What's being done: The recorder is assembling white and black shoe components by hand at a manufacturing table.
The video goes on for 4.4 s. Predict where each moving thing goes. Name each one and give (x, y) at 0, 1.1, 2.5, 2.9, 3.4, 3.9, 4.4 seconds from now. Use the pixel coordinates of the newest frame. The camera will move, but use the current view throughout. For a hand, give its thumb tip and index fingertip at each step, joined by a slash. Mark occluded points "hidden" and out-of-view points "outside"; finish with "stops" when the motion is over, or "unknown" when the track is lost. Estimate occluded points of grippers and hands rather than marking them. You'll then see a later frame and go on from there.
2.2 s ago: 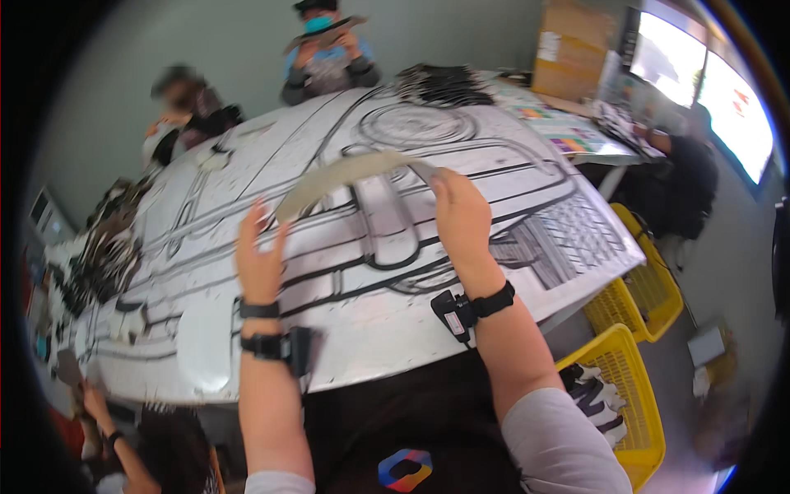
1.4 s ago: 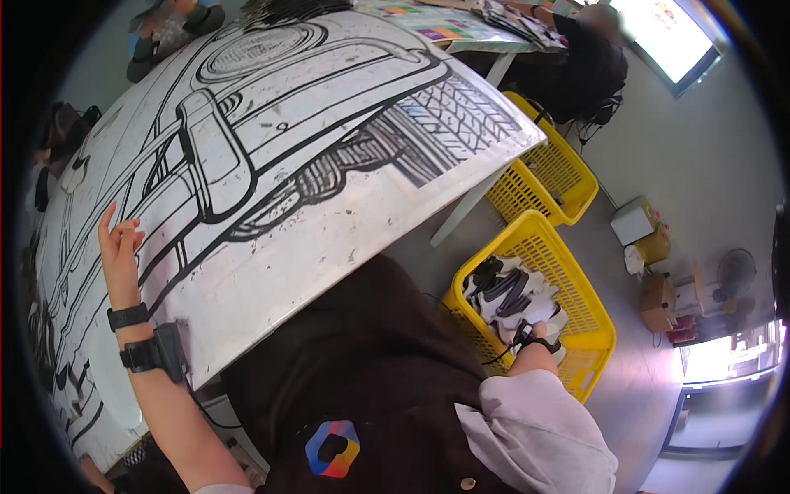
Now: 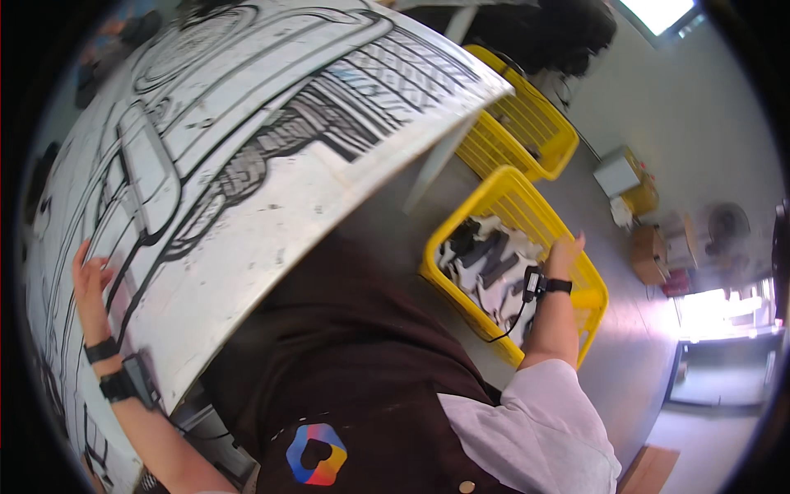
yellow plastic basket: (512, 266) (512, 266) (530, 258) (508, 255) (505, 247) (500, 242) (494, 247)
left hand: (93, 261)/(89, 243) (97, 268)/(96, 251) (101, 288)/(97, 267) (99, 279)/(101, 265) (91, 288)/(95, 274) stops
right hand: (566, 235)/(577, 231) (465, 250)/(478, 250) (432, 229)/(449, 228) (426, 238)/(454, 226) (417, 233)/(441, 219) (419, 276)/(426, 259) (450, 306)/(454, 291)

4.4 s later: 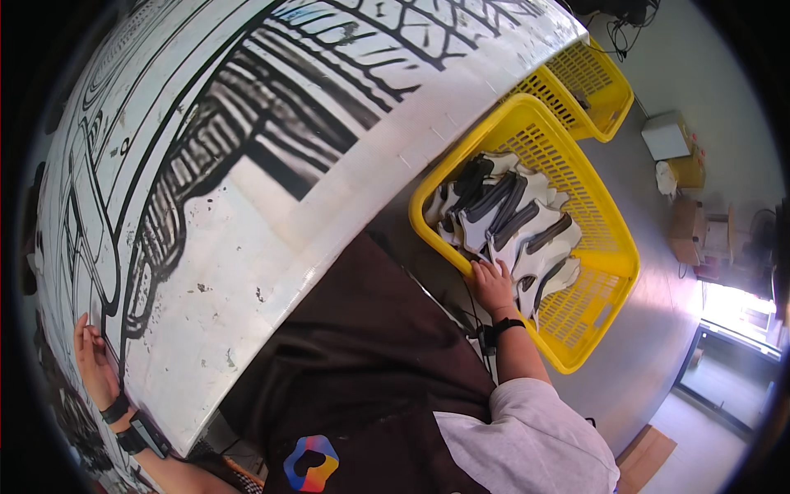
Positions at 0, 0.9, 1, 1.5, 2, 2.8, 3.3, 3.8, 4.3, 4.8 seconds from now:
left hand: (85, 334)/(85, 315) (86, 334)/(87, 317) (88, 333)/(89, 315) (83, 333)/(84, 314) (90, 333)/(90, 314) (89, 332)/(90, 314) (88, 341)/(89, 324) (89, 341)/(91, 324) (86, 345)/(86, 329) (85, 349)/(85, 331)
right hand: (469, 279)/(475, 263) (425, 192)/(438, 193) (425, 202)/(437, 203) (416, 226)/(429, 221) (437, 216)/(439, 213) (470, 232)/(476, 215) (476, 223)/(487, 214) (458, 219)/(488, 215) (464, 215)/(491, 206) (483, 217)/(500, 213)

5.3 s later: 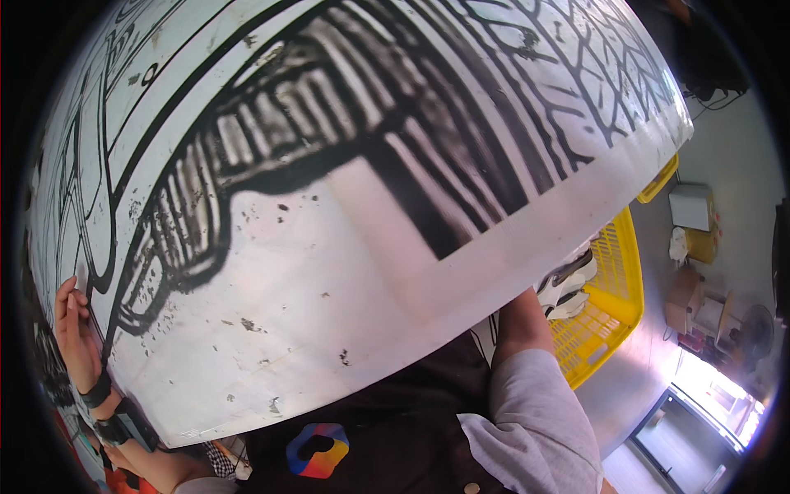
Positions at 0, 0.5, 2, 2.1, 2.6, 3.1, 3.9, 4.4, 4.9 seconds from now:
right hand: (480, 227)/(501, 218) (491, 251)/(508, 228) (575, 252)/(575, 248) (598, 232)/(591, 229) unknown

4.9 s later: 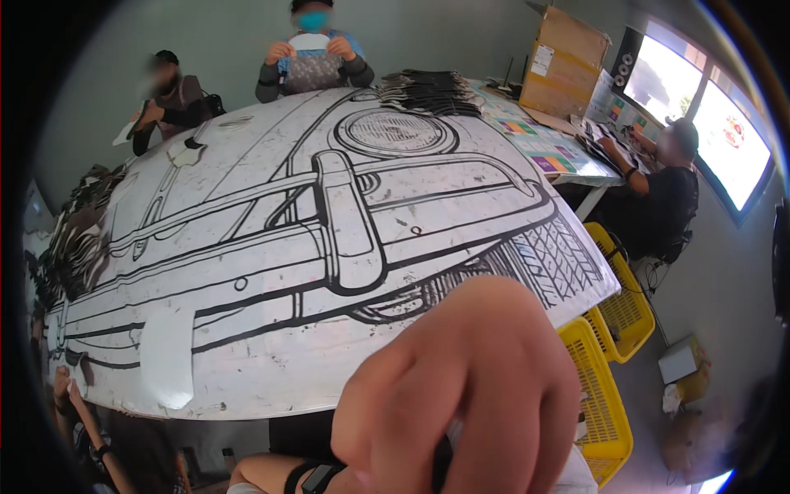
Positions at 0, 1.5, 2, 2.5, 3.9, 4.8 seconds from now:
white shoe upper with black collar: hidden hidden hidden hidden (115, 289) (187, 251)
right hand: outside outside/(464, 470) (525, 477)/(486, 471) (369, 364)/(331, 280) outside (669, 444)/(670, 464)

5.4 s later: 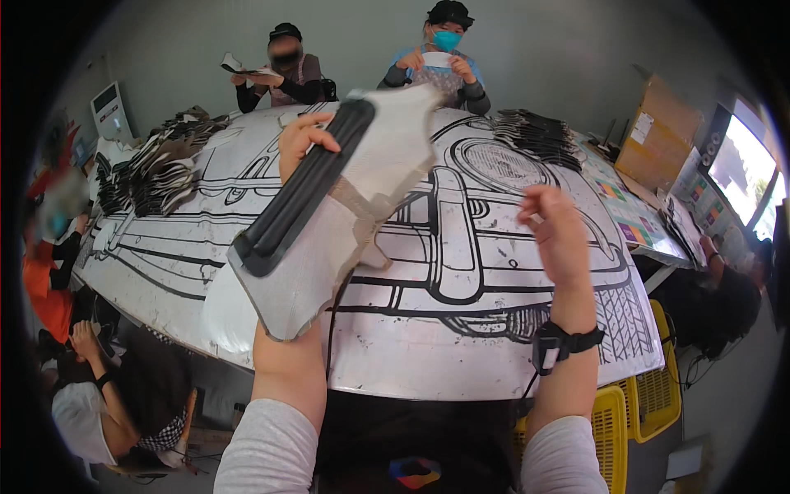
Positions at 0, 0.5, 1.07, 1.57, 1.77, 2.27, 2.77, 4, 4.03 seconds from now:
white shoe upper with black collar: (336, 212) (454, 303) (439, 303) (466, 315) hidden hidden hidden hidden hidden
white shoe upper with black collar: hidden (343, 222) (343, 224) (474, 157) (467, 318) (427, 300) (437, 312) stops
left hand: (341, 151)/(330, 140) (464, 265)/(487, 240) (335, 230)/(306, 212) (439, 164)/(442, 164) (487, 268)/(498, 255) (271, 177)/(257, 163) (425, 226)/(416, 216) (401, 267)/(400, 272) (402, 268)/(400, 273)
right hand: (550, 197)/(526, 194) (570, 248)/(548, 246) (491, 291)/(489, 282) (501, 300)/(498, 286) (498, 295)/(496, 284) (484, 294)/(482, 283) stops

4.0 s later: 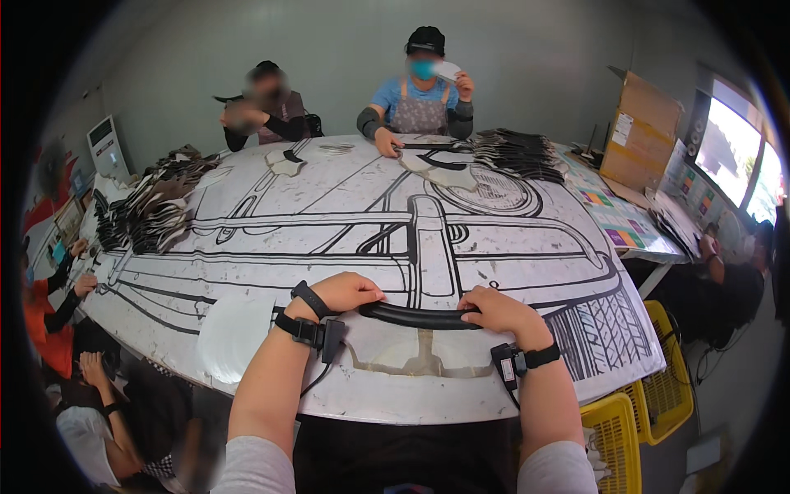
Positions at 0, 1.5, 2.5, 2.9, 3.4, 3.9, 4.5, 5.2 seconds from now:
white shoe upper with black collar: (422, 340) (411, 336) (411, 336) (411, 336) (411, 336) (411, 336) (422, 335) (409, 384)
white shoe upper with black collar: (442, 170) (442, 170) (335, 177) (120, 337) (154, 309) stops
white half-oval reinforcement sheet: hidden hidden hidden hidden (243, 330) (243, 326) (313, 335) (371, 358)
left hand: (379, 298)/(379, 302) (287, 363)/(273, 333) (300, 366)/(288, 338) (302, 363)/(293, 338) (262, 354)/(239, 332) (244, 345)/(226, 318) (272, 361)/(274, 343) (330, 382)/(324, 363)
right hand: (465, 321)/(463, 311) (536, 247)/(543, 243) (330, 177)/(326, 182) (323, 326)/(328, 328) (535, 360)/(536, 349) (511, 359)/(525, 330) (484, 345)/(488, 323) (472, 393)/(482, 374)

